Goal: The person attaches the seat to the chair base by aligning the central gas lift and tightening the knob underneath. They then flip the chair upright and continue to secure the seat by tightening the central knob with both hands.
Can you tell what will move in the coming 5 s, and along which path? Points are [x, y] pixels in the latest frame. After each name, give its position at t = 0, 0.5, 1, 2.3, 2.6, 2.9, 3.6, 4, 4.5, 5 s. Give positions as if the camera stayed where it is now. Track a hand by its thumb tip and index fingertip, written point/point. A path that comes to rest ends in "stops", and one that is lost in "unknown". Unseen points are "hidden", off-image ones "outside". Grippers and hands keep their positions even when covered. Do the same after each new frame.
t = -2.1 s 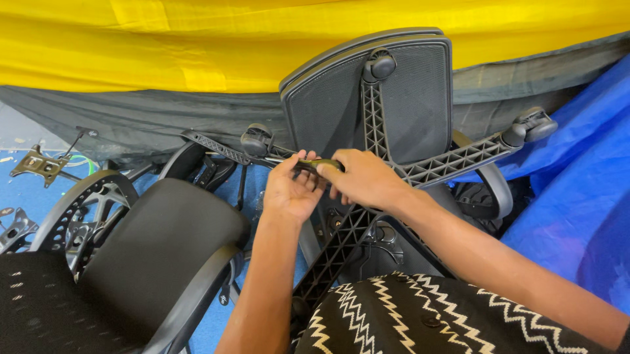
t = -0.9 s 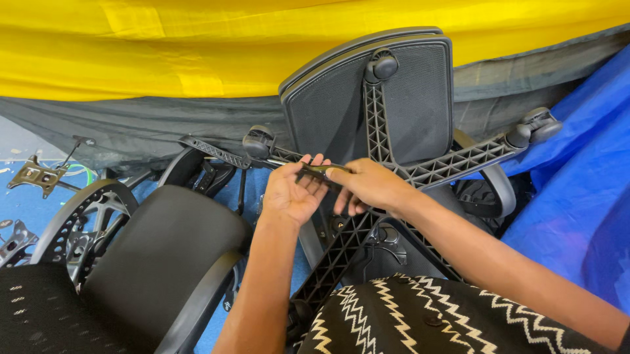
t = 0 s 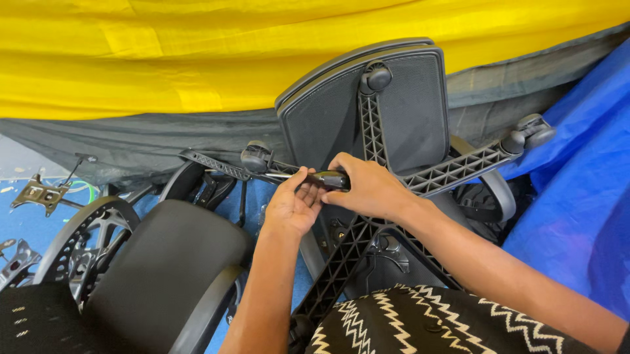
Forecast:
right hand: [328, 195]/[335, 174] [331, 190]/[334, 174] [331, 187]/[333, 169] [325, 191]/[333, 163] [328, 177]/[341, 193] [327, 187]/[331, 169] [320, 179]/[339, 191] [323, 194]/[333, 173] [321, 190]/[331, 172] [319, 172]/[337, 194]

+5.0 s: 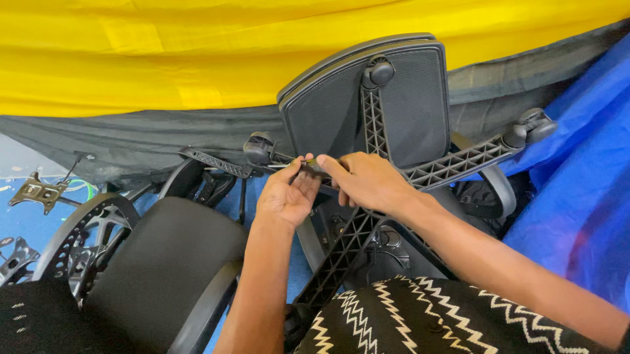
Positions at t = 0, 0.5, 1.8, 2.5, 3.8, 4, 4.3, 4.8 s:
left hand: [295, 158]/[301, 158] [299, 161]/[303, 156] [306, 158]/[307, 163] [308, 164]/[312, 168] [310, 167]/[317, 163] [308, 162]/[311, 165] [303, 164]/[307, 163] [302, 165]/[309, 158]
right hand: [321, 163]/[339, 186] [324, 162]/[342, 188] [328, 180]/[337, 153] [335, 190]/[340, 175] [333, 179]/[346, 184] [333, 186]/[345, 168] [334, 168]/[346, 193] [333, 167]/[344, 193]

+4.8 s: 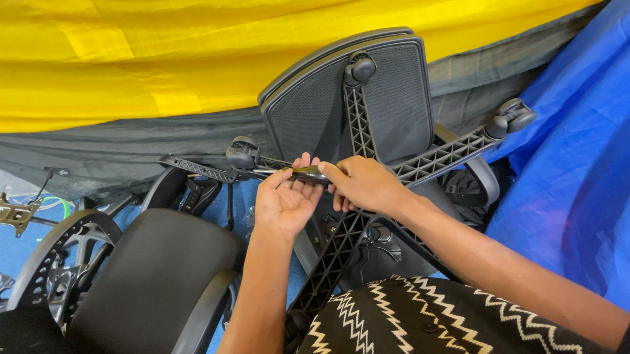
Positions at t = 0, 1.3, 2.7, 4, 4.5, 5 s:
right hand: [321, 169]/[335, 194] [319, 187]/[328, 164] [317, 185]/[327, 175] [320, 161]/[325, 190] [322, 173]/[331, 186] [316, 167]/[331, 190]

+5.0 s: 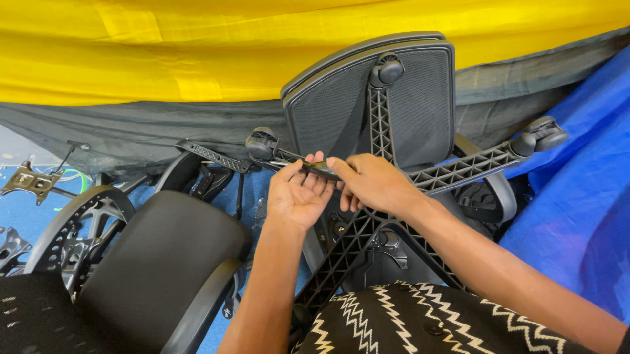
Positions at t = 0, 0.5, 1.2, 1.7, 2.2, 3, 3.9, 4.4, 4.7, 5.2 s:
black-handled screwdriver: [310, 167] [309, 169] [309, 167] [310, 165] [329, 150] [344, 213] [331, 227] [323, 226] [323, 229] [326, 222]
left hand: [302, 161]/[310, 158] [299, 160]/[310, 161] [300, 153]/[312, 160] [306, 164]/[313, 155] [307, 157]/[306, 164] [333, 241]/[337, 236] [325, 259]/[331, 256] [317, 253]/[323, 251] [319, 254]/[324, 249] [328, 234]/[335, 226]
right hand: [335, 165]/[346, 190] [331, 176]/[344, 180] [324, 182]/[335, 180] [332, 152]/[342, 190] [357, 143]/[358, 144] [357, 161]/[366, 182] [329, 181]/[355, 197] [326, 178]/[358, 194] [322, 183]/[351, 197] [331, 188]/[324, 170]

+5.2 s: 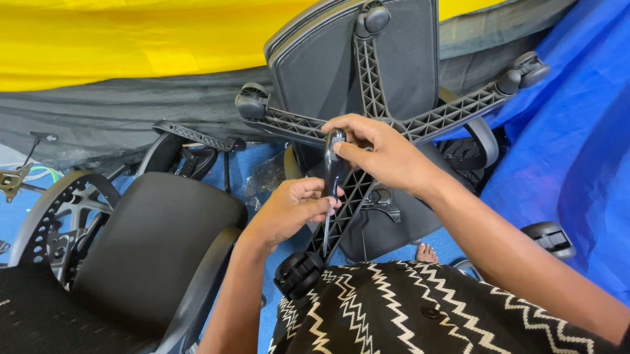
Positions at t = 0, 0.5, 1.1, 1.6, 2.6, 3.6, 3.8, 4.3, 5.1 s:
black-handled screwdriver: [332, 189] [330, 194] [330, 204] [328, 205] [336, 211] [338, 212] [337, 210] [342, 211] [337, 202]
left hand: [334, 200]/[340, 193] [332, 172]/[340, 165] [334, 180]/[335, 174] [342, 190]/[327, 181] [356, 206]/[333, 193] [348, 191]/[342, 184] [337, 187]/[336, 176] [350, 185]/[348, 180] [358, 191]/[338, 173]
right hand: [334, 151]/[325, 134] [332, 153]/[324, 136] [329, 155]/[313, 146] [315, 168]/[320, 160] [341, 179]/[331, 169] [345, 176]/[327, 162] [346, 172]/[331, 159] [347, 167]/[332, 160] [344, 163]/[339, 153]

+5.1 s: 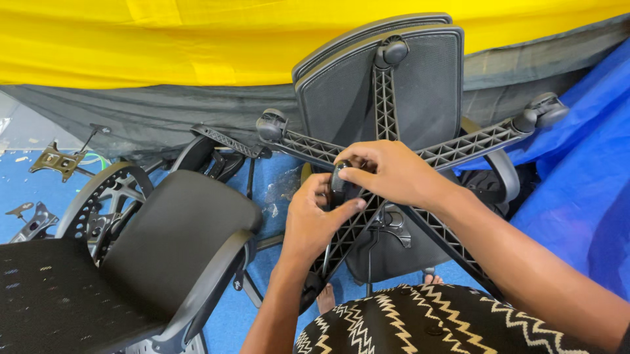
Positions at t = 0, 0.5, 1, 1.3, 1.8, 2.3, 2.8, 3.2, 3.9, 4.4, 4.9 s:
black-handled screwdriver: [335, 211] [338, 214] [347, 213] [346, 216] [345, 212] [345, 213] [344, 215] [343, 215] [343, 217] [349, 214] [349, 208]
left hand: [356, 203]/[340, 184] [346, 189]/[354, 189] [351, 201]/[352, 197] [351, 200]/[358, 202] [354, 195]/[359, 189] [357, 196]/[360, 194] [365, 201]/[358, 194] [353, 194]/[358, 195] [349, 197]/[356, 192] [353, 192]/[355, 190] [352, 211]/[348, 198]
right hand: [343, 175]/[341, 166] [355, 174]/[339, 164] [356, 177]/[351, 161] [356, 179]/[357, 174] [359, 176]/[351, 168] [359, 178]/[354, 167] [354, 180]/[364, 176] [365, 178]/[357, 168] [361, 177]/[352, 171] [365, 179]/[355, 169] [366, 161]/[362, 156]

